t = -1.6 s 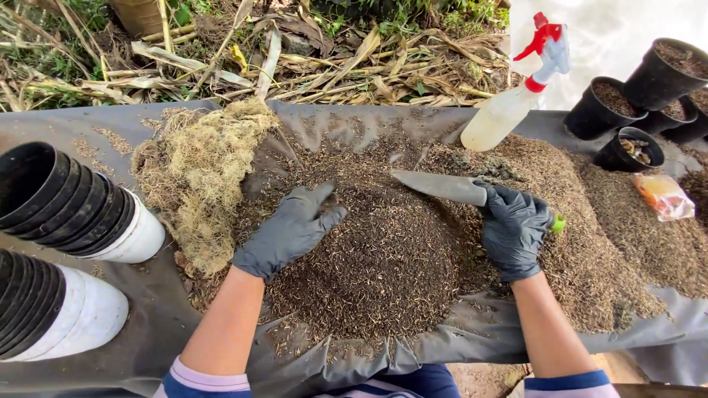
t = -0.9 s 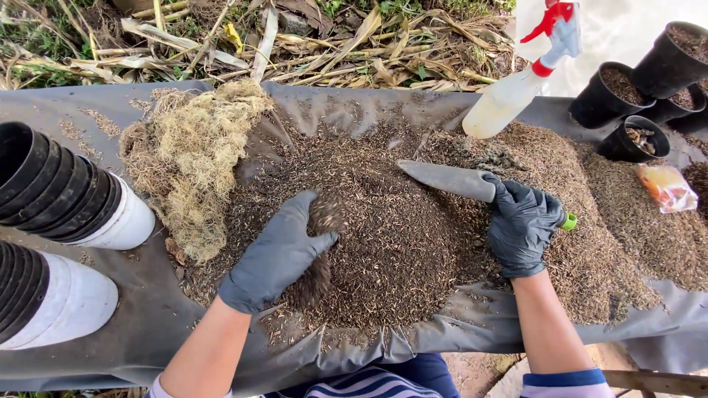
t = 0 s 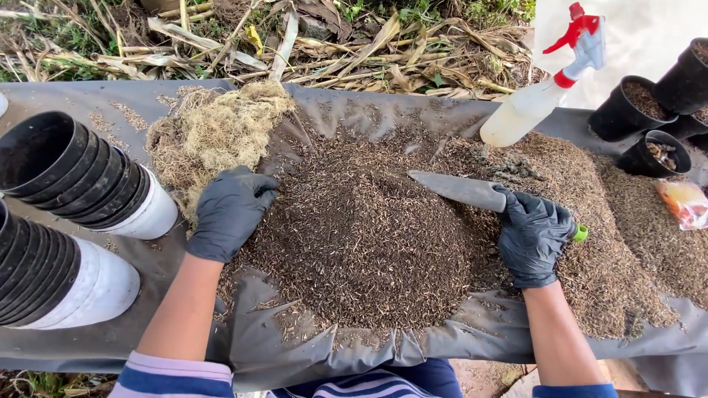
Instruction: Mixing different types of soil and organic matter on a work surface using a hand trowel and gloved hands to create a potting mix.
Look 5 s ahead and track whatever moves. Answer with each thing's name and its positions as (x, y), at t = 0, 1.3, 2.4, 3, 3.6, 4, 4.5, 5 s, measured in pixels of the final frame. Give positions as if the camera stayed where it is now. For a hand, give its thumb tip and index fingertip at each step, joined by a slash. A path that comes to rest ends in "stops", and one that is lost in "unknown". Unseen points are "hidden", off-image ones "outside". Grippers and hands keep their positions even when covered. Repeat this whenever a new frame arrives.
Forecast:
metal hand trowel with green handle: (489, 196) (490, 198) (489, 198) (494, 198) (465, 190) (377, 120) (394, 140) (360, 128)
left hand: (274, 190)/(276, 189) (302, 244)/(297, 209) (319, 166)/(321, 155) (389, 206)/(397, 179) (276, 157)/(284, 144) (269, 153)/(270, 146) (278, 158)/(278, 151) (271, 149)/(279, 138)
right hand: (498, 202)/(502, 196) (499, 200)/(503, 197) (500, 197)/(503, 195) (504, 206)/(512, 197) (470, 200)/(476, 202) (388, 123)/(388, 114) (405, 147)/(411, 142) (365, 137)/(370, 130)

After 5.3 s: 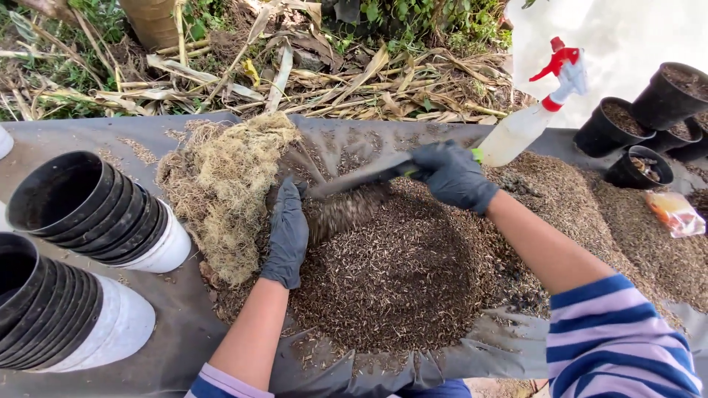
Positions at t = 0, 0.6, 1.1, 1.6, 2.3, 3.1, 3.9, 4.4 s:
metal hand trowel with green handle: (393, 166) (406, 171) (466, 190) (452, 241) (471, 345) (497, 236) (461, 203) (473, 200)
left hand: (296, 177)/(303, 166) (310, 178)/(317, 167) (334, 199)/(342, 187) (330, 204)/(344, 198) (338, 199)/(347, 189) (339, 201)/(337, 190) (351, 201)/(354, 177) (349, 196)/(340, 191)
right hand: (411, 169)/(412, 163) (414, 186)/(410, 184) (473, 211)/(476, 189) (468, 261)/(468, 245) (493, 346)/(484, 327) (500, 273)/(514, 267) (466, 240)/(474, 235) (475, 226)/(481, 221)

